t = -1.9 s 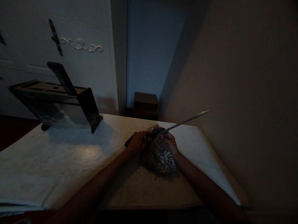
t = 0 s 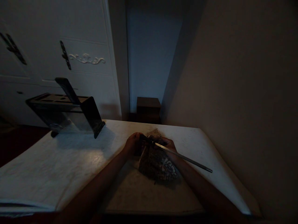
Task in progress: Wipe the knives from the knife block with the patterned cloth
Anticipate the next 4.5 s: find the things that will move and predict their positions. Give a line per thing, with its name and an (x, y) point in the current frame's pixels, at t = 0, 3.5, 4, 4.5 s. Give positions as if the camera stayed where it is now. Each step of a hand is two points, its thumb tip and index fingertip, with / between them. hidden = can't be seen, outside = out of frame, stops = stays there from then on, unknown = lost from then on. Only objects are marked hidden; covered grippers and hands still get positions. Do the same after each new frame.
black-handled honing steel: (171, 152) (9, 59) (18, 60) (22, 65)
patterned cloth: (157, 162) (157, 148) stops
left hand: (142, 133)/(143, 135) outside outside outside
right hand: (153, 147)/(154, 141) (164, 135)/(163, 132) (162, 135)/(161, 134) (160, 141)/(160, 137)

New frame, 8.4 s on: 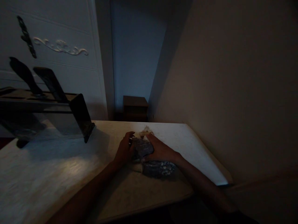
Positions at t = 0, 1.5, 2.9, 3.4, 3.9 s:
black-handled honing steel: (34, 88) (34, 88) (34, 88) (41, 89) (54, 86)
patterned cloth: (151, 158) hidden (201, 152) stops
black and steel knife block: (47, 117) (47, 117) (32, 124) (43, 122) (55, 119)
left hand: (135, 141)/(135, 133) (135, 140)/(133, 135) outside outside/(8, 105) (8, 90)/(31, 102)

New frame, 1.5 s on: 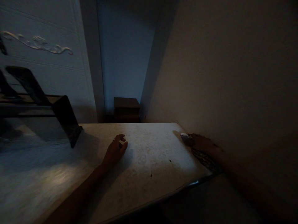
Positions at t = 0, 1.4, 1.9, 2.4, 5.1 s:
black-handled honing steel: (7, 90) (7, 90) (15, 91) (32, 88) (181, 103)
black and steel knife block: (33, 121) (9, 130) (22, 128) (36, 123) (175, 120)
left hand: (127, 142)/(125, 137) outside outside outside/(3, 106) (167, 113)/(166, 113)

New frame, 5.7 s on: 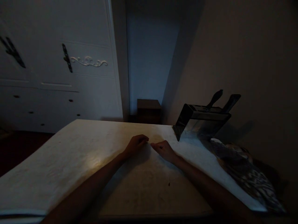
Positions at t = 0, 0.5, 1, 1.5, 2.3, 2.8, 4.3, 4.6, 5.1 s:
left hand: (146, 140)/(149, 141) (148, 145)/(151, 145) (148, 145)/(152, 145) (147, 144)/(150, 143) (150, 147)/(150, 150) (147, 137)/(150, 145) (149, 139)/(151, 146) stops
right hand: (151, 144)/(161, 151) (148, 153)/(156, 157) (147, 153)/(154, 159) (146, 149)/(152, 157) (149, 150)/(152, 153) (150, 145)/(149, 148) stops

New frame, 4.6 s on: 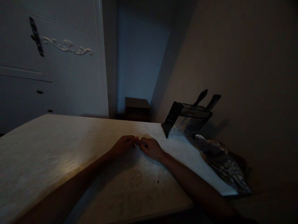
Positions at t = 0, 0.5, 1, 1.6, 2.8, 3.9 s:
left hand: (139, 137)/(139, 145) (139, 138)/(138, 145) (138, 136)/(138, 143) (139, 138)/(140, 144) (134, 139)/(132, 140) (133, 135)/(128, 137)
right hand: (140, 145)/(138, 146) (140, 144)/(138, 145) (140, 143)/(138, 145) (140, 144)/(142, 148) (144, 136)/(144, 142) (149, 134)/(146, 135)

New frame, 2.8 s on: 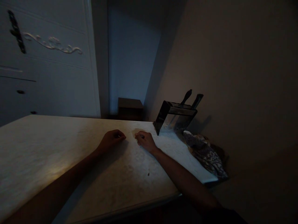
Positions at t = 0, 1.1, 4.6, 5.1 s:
black-handled honing steel: (184, 100) (184, 100) (11, 77) outside
black and steel knife block: (175, 119) (175, 119) (14, 117) (6, 118)
left hand: (126, 137)/(124, 138) (125, 134)/(120, 135) outside outside
right hand: (136, 134)/(136, 140) (141, 132)/(138, 133) (34, 104)/(56, 96) (11, 109)/(42, 97)

